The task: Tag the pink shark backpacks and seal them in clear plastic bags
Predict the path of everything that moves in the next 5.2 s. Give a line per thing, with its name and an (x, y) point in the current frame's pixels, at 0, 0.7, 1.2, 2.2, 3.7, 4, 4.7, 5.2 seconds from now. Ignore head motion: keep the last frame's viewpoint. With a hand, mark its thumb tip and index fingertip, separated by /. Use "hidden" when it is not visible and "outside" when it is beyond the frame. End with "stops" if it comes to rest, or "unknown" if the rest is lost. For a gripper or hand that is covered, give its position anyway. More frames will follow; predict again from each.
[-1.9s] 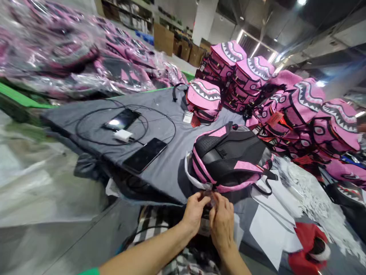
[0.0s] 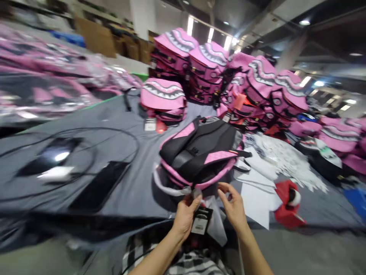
pink and black shark backpack: (201, 153) (201, 153) (201, 153) (201, 153) hidden (206, 166) (204, 163) (215, 167)
right hand: (219, 190)/(217, 186) (299, 208)/(294, 216) (263, 203)/(261, 214) (204, 192)/(199, 194) unknown

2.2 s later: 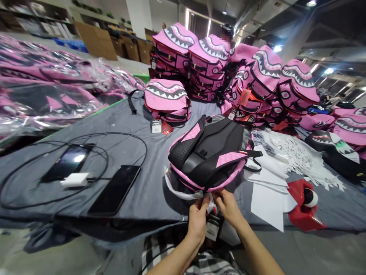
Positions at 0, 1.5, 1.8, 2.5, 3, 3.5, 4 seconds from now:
pink and black shark backpack: (209, 154) hidden (216, 168) (215, 166) (228, 171) (221, 171) (227, 169)

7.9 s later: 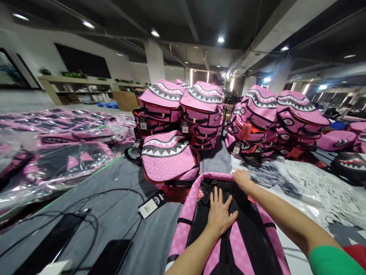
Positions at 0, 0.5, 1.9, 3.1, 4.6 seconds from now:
pink and black shark backpack: (226, 233) (223, 230) (225, 246) (222, 236) (227, 267)
left hand: (238, 211)/(232, 194) (236, 208)/(233, 192) (233, 259)/(239, 258) (232, 228)/(231, 204) (237, 236)/(235, 217)
right hand: (230, 181)/(228, 178) (214, 180)/(211, 178) outside (253, 184)/(248, 184) (256, 190)/(255, 195)

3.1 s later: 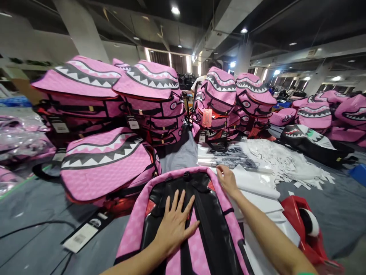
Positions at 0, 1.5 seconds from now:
pink and black shark backpack: (186, 233) (181, 270)
clear plastic bag: (229, 159) (215, 165)
left hand: (197, 220)/(195, 197) (190, 236)/(193, 212)
right hand: (216, 171)/(213, 172) (200, 184)/(204, 187)

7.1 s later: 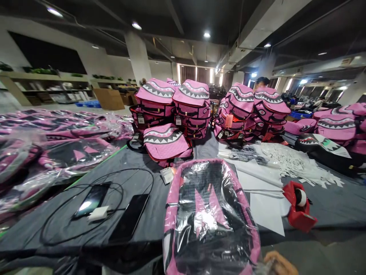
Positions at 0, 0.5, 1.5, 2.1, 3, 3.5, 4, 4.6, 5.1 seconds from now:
pink and black shark backpack: (210, 218) (212, 203) (216, 176) stops
black hang tag with barcode: hidden hidden (244, 247) (253, 248) (254, 245) (264, 269) hidden hidden hidden
clear plastic bag: (210, 222) (208, 209) (205, 187) (205, 187) (205, 187) (205, 187) (205, 187) (213, 184) (222, 188)

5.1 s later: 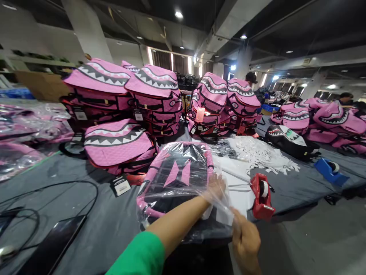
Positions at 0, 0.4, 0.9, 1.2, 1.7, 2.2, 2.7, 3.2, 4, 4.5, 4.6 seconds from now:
clear plastic bag: (184, 192) (181, 197) (188, 198) (186, 199) (187, 203) (178, 200) (186, 203) (184, 199) (183, 192) stops
right hand: (232, 225)/(226, 211) (236, 235)/(235, 231) (243, 246)/(251, 246) (242, 245)/(253, 247) (239, 257)/(250, 257) (231, 230)/(232, 242) (233, 227)/(237, 236) (238, 259)/(236, 250) (238, 217)/(238, 218) stops

